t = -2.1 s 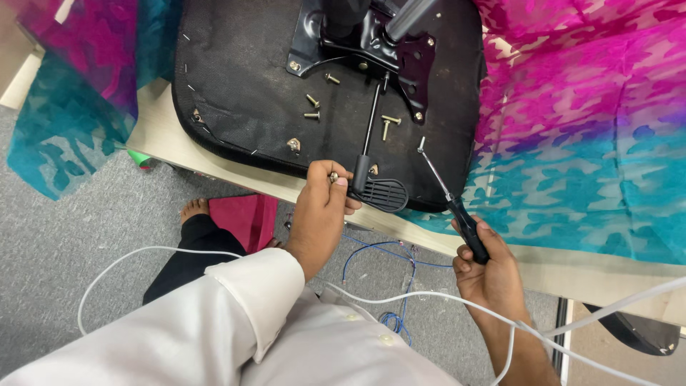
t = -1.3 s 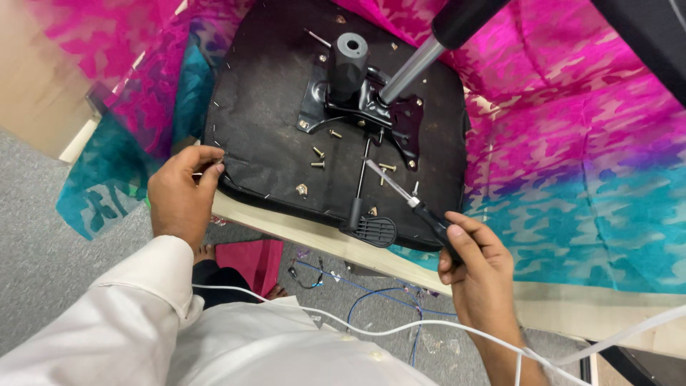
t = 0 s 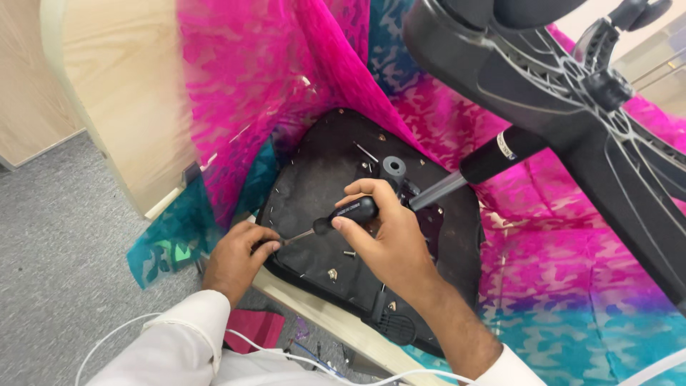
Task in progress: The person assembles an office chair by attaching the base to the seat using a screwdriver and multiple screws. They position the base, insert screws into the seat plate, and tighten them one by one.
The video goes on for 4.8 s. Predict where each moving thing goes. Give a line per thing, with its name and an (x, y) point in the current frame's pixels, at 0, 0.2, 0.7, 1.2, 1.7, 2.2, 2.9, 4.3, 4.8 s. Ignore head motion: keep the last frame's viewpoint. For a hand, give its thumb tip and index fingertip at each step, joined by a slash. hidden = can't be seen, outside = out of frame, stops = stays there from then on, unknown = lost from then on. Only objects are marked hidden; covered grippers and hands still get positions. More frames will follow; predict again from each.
black-handled screwdriver: (324, 225) (315, 211) (307, 210) (316, 216) (302, 212) (289, 211) (274, 202) stops
right hand: (337, 224)/(347, 194) (325, 211)/(333, 185) (315, 206)/(323, 184) (325, 212)/(333, 192) (311, 208)/(319, 184) (298, 209)/(296, 182) (271, 214)/(261, 176) (270, 213)/(264, 168) (268, 210)/(261, 167)

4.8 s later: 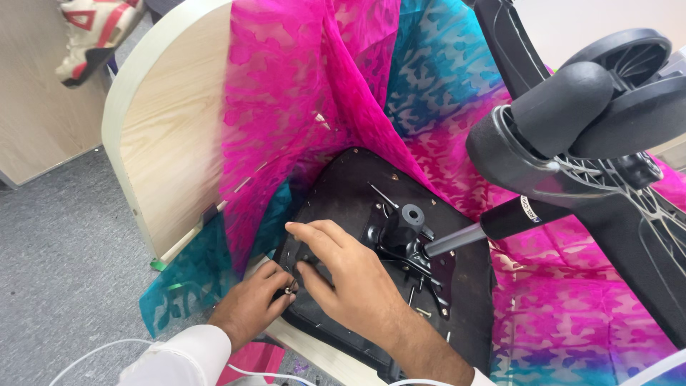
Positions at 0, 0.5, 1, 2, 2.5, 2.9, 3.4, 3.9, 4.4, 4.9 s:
right hand: (298, 270)/(291, 226) (298, 267)/(293, 222) (295, 264)/(290, 222) (299, 263)/(289, 222) (297, 269)/(296, 228) (298, 269)/(293, 227) (299, 267)/(294, 221) (297, 267)/(297, 222) (295, 268)/(296, 224) (304, 255)/(298, 211)

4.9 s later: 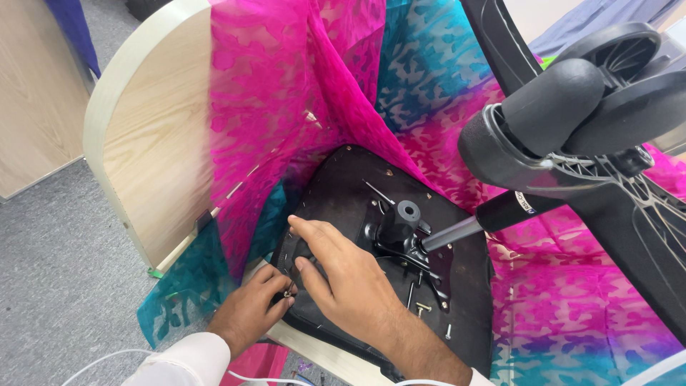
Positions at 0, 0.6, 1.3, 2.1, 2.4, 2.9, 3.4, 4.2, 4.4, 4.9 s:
right hand: (299, 262)/(291, 218) (296, 265)/(289, 222) (301, 263)/(285, 227) (293, 273)/(289, 235) (292, 275)/(284, 231) (291, 272)/(282, 232) (291, 272)/(281, 227) (294, 266)/(292, 223) (294, 263)/(285, 223) (305, 269)/(296, 220)

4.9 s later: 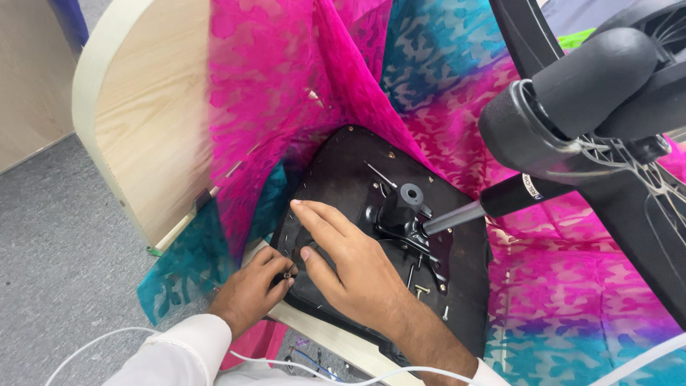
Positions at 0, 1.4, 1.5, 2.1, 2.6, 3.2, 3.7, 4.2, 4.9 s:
left hand: (292, 282)/(291, 269) (290, 279)/(286, 270) (290, 279)/(287, 269) (291, 282)/(288, 269) (292, 283)/(289, 272) (292, 283)/(290, 272) (291, 284)/(291, 271) (293, 283)/(292, 270) (293, 285)/(279, 279)
right hand: (306, 252)/(295, 201) (300, 257)/(300, 210) (303, 254)/(302, 207) (295, 257)/(295, 217) (304, 256)/(299, 212) (299, 256)/(293, 214) (305, 251)/(291, 209) (300, 249)/(291, 215) (302, 250)/(293, 216)

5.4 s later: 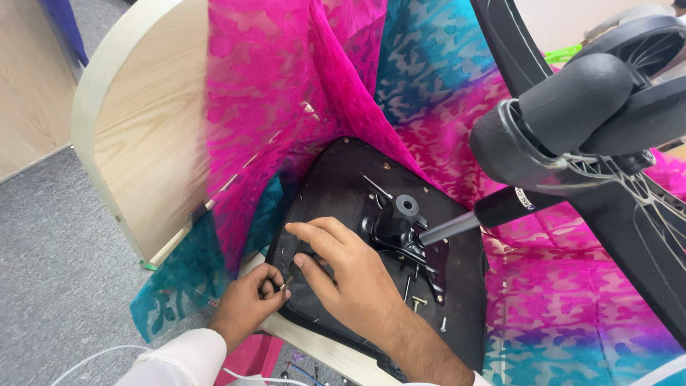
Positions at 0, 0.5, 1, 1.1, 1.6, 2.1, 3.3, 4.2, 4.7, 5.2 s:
right hand: (298, 259)/(290, 228) (299, 261)/(290, 228) (298, 260)/(291, 228) (299, 260)/(292, 229) (299, 259)/(292, 227) (301, 262)/(293, 229) (300, 260)/(294, 224) (293, 270)/(294, 228) (293, 266)/(288, 233) (288, 273)/(279, 231)

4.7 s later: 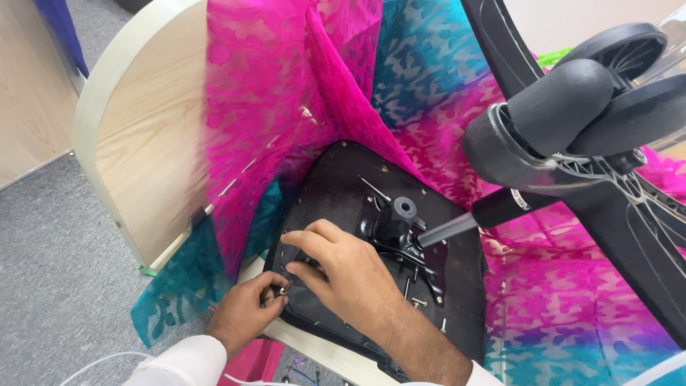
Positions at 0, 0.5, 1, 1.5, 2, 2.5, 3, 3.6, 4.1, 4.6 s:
right hand: (292, 268)/(288, 235) (287, 275)/(279, 233) (292, 273)/(288, 236) (293, 270)/(281, 235) (296, 272)/(285, 230) (290, 275)/(291, 239) (285, 276)/(279, 234) (294, 272)/(281, 230) (291, 269)/(292, 237) (306, 264)/(290, 222)

